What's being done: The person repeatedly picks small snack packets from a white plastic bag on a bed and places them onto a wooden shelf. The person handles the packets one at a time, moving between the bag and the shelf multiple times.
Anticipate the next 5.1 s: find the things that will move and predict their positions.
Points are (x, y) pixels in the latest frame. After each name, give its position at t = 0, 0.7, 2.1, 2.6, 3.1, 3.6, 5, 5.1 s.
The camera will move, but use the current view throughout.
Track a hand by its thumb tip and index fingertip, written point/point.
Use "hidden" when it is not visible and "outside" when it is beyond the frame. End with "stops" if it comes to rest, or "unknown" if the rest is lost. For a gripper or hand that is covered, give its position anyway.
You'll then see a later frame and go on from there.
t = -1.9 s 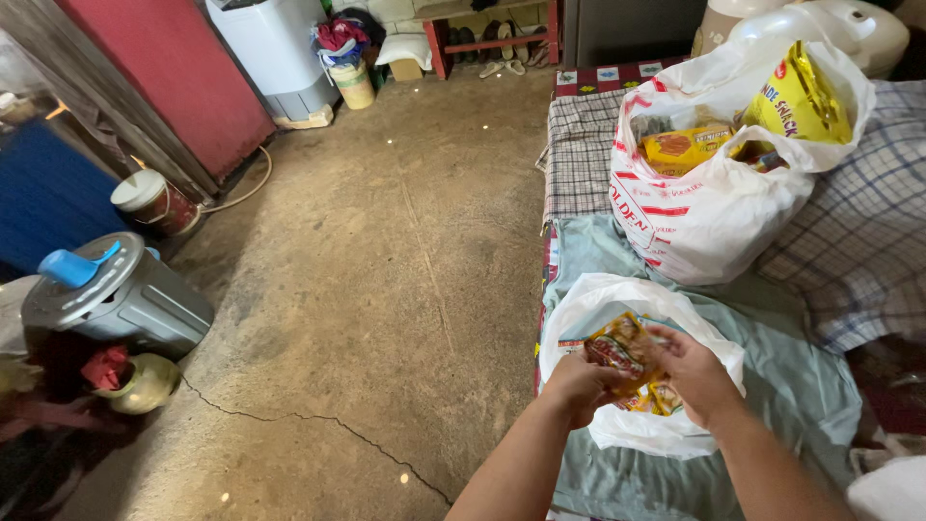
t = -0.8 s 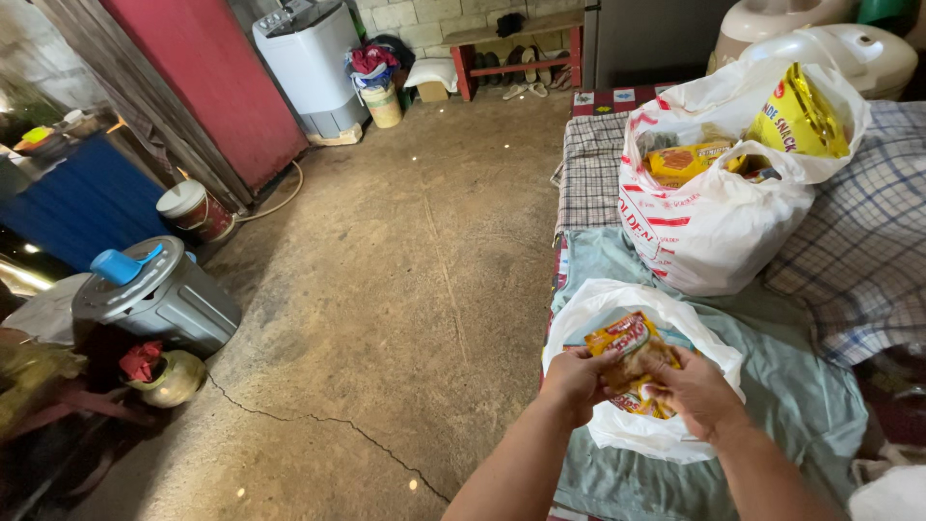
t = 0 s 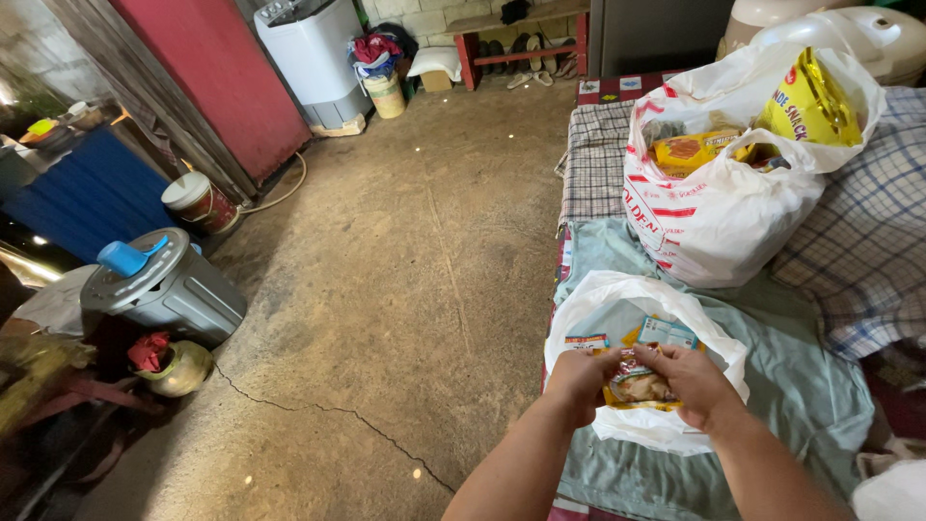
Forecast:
folded strip of yellow snack packets: (637, 379) (631, 360) (496, 367) (360, 468) outside outside hidden hidden
left hand: (618, 350)/(624, 359) (604, 348)/(618, 357) (502, 399)/(507, 379) (334, 484)/(365, 457) outside outside unknown
right hand: (642, 349)/(631, 358) (645, 358)/(637, 360) (512, 409)/(476, 388) outside outside outside unknown

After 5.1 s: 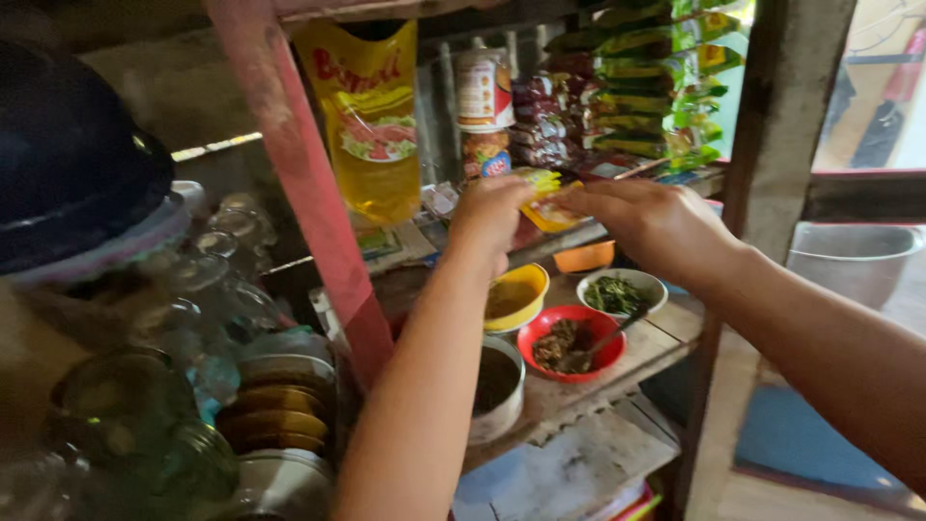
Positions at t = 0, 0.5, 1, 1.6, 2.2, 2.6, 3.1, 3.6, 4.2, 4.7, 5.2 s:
folded strip of yellow snack packets: (553, 210) (475, 180) (465, 200) (472, 205) (480, 211) hidden hidden hidden hidden hidden hidden
left hand: (530, 188)/(531, 188) (454, 187)/(455, 177) (437, 204)/(436, 205) (471, 174)/(469, 169) (769, 215)/(784, 185) outside unknown
right hand: (609, 225)/(566, 199) (478, 188)/(462, 176) (486, 205)/(478, 201) (499, 187)/(484, 173) (762, 228)/(768, 212) outside unknown

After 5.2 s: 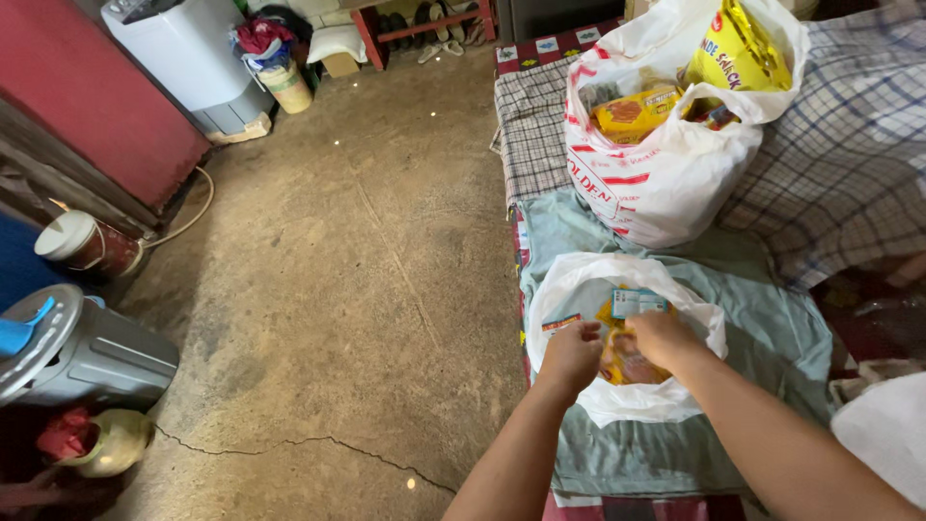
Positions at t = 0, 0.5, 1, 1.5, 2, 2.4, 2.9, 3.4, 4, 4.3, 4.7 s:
folded strip of yellow snack packets: (628, 357) (618, 322) (600, 316) (604, 313) (599, 322) (583, 308) (603, 316) (578, 313) (551, 342) stops
left hand: (598, 344)/(596, 328) (608, 327)/(583, 306) (579, 305)/(577, 311) (566, 303)/(576, 313) (606, 330)/(603, 325) (576, 304)/(576, 302) (558, 299)/(544, 294) (569, 302)/(568, 306) (543, 336)/(543, 333) stops
right hand: (625, 339)/(635, 335) (633, 308)/(632, 308) (616, 315)/(602, 318) (623, 312)/(615, 312) (619, 309)/(611, 314) (608, 310)/(597, 314) (617, 310)/(622, 306) (600, 297)/(591, 303) (588, 380)/(577, 379) (597, 336)/(583, 328) (600, 352)/(584, 343)

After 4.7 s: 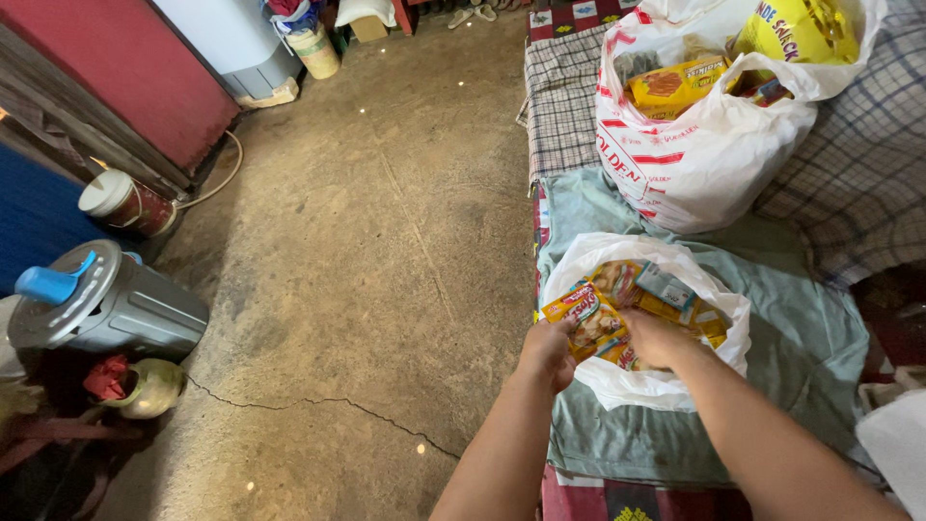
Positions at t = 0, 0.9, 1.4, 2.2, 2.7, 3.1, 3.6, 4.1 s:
folded strip of yellow snack packets: (582, 320) (616, 332) (621, 302) (620, 325) (574, 335) (520, 371) (410, 486) outside
left hand: (573, 316)/(576, 308) (597, 305)/(599, 306) (560, 282)/(578, 295) (616, 323)/(614, 319) (571, 338)/(568, 326) (499, 368)/(499, 360) (398, 514)/(396, 490) outside
right hand: (633, 330)/(616, 321) (621, 300)/(615, 310) (644, 283)/(638, 289) (631, 310)/(620, 312) (587, 319)/(576, 322) (523, 356)/(512, 352) (406, 469)/(396, 458) outside

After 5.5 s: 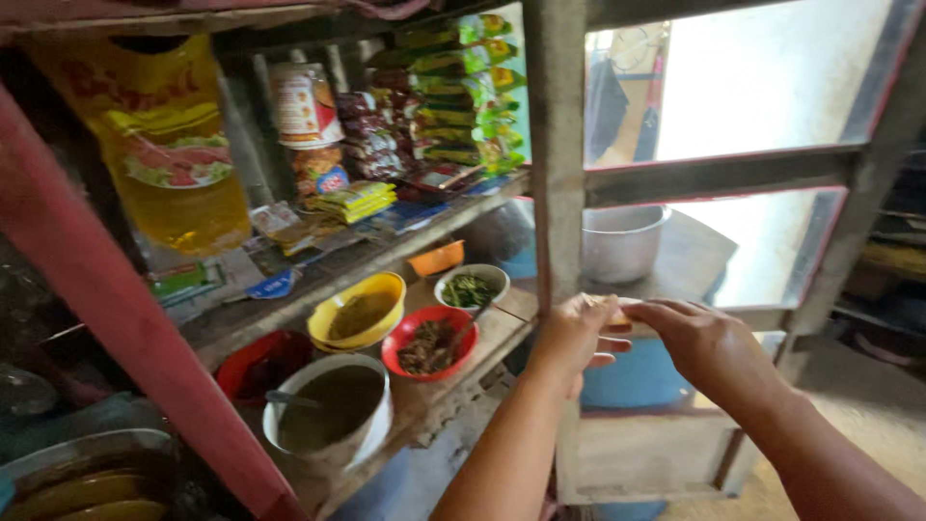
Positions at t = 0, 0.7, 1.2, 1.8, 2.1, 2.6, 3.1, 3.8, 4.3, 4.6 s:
folded strip of yellow snack packets: (613, 311) (360, 181) (343, 198) (325, 216) (316, 225) (316, 225) hidden hidden hidden hidden
left hand: (613, 298)/(619, 304) (296, 169)/(296, 156) (265, 194)/(274, 188) (319, 183)/(326, 184) (423, 169)/(429, 174) (677, 237)/(712, 212) outside unknown
right hand: (665, 329)/(634, 305) (351, 178)/(341, 167) (295, 201)/(292, 188) (349, 204)/(347, 200) (428, 191)/(425, 179) (695, 246)/(697, 225) outside unknown

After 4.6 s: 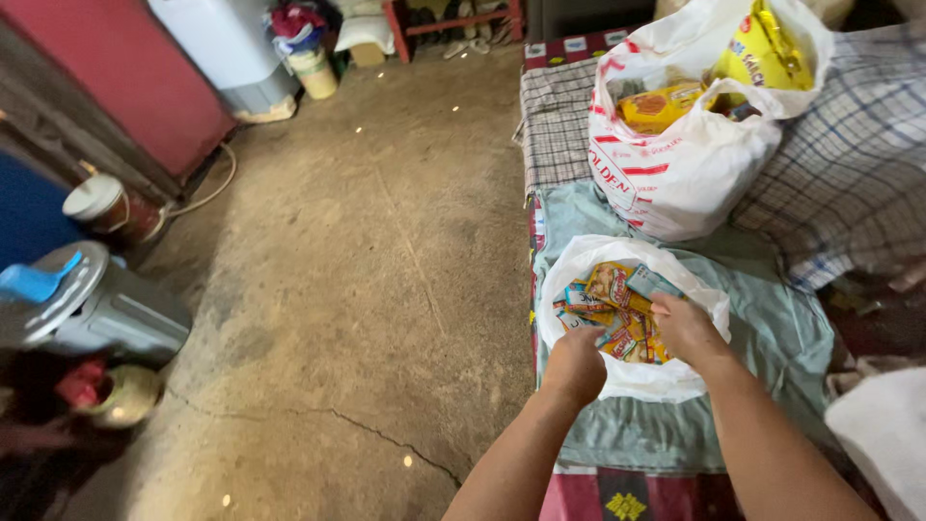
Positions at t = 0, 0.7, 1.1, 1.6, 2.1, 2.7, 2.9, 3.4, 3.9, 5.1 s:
folded strip of yellow snack packets: hidden hidden (632, 339) (626, 324) (612, 319) (600, 312) (604, 315) (592, 311) (607, 359) (592, 326)
left hand: (592, 351)/(604, 332) (621, 401)/(630, 392) (615, 414)/(635, 388) (610, 347)/(603, 331) (608, 322)/(602, 316) (610, 334)/(600, 312) (611, 339)/(603, 319) (580, 313)/(577, 314) (598, 347)/(579, 333) (589, 316)/(589, 313)
right hand: (661, 313)/(655, 297) (645, 315)/(641, 300) (645, 342)/(659, 313) (637, 314)/(629, 305) (623, 329)/(620, 304) (613, 303)/(599, 301) (614, 301)/(600, 297) (609, 307)/(600, 295) (596, 334)/(597, 337) (595, 296)/(588, 304)

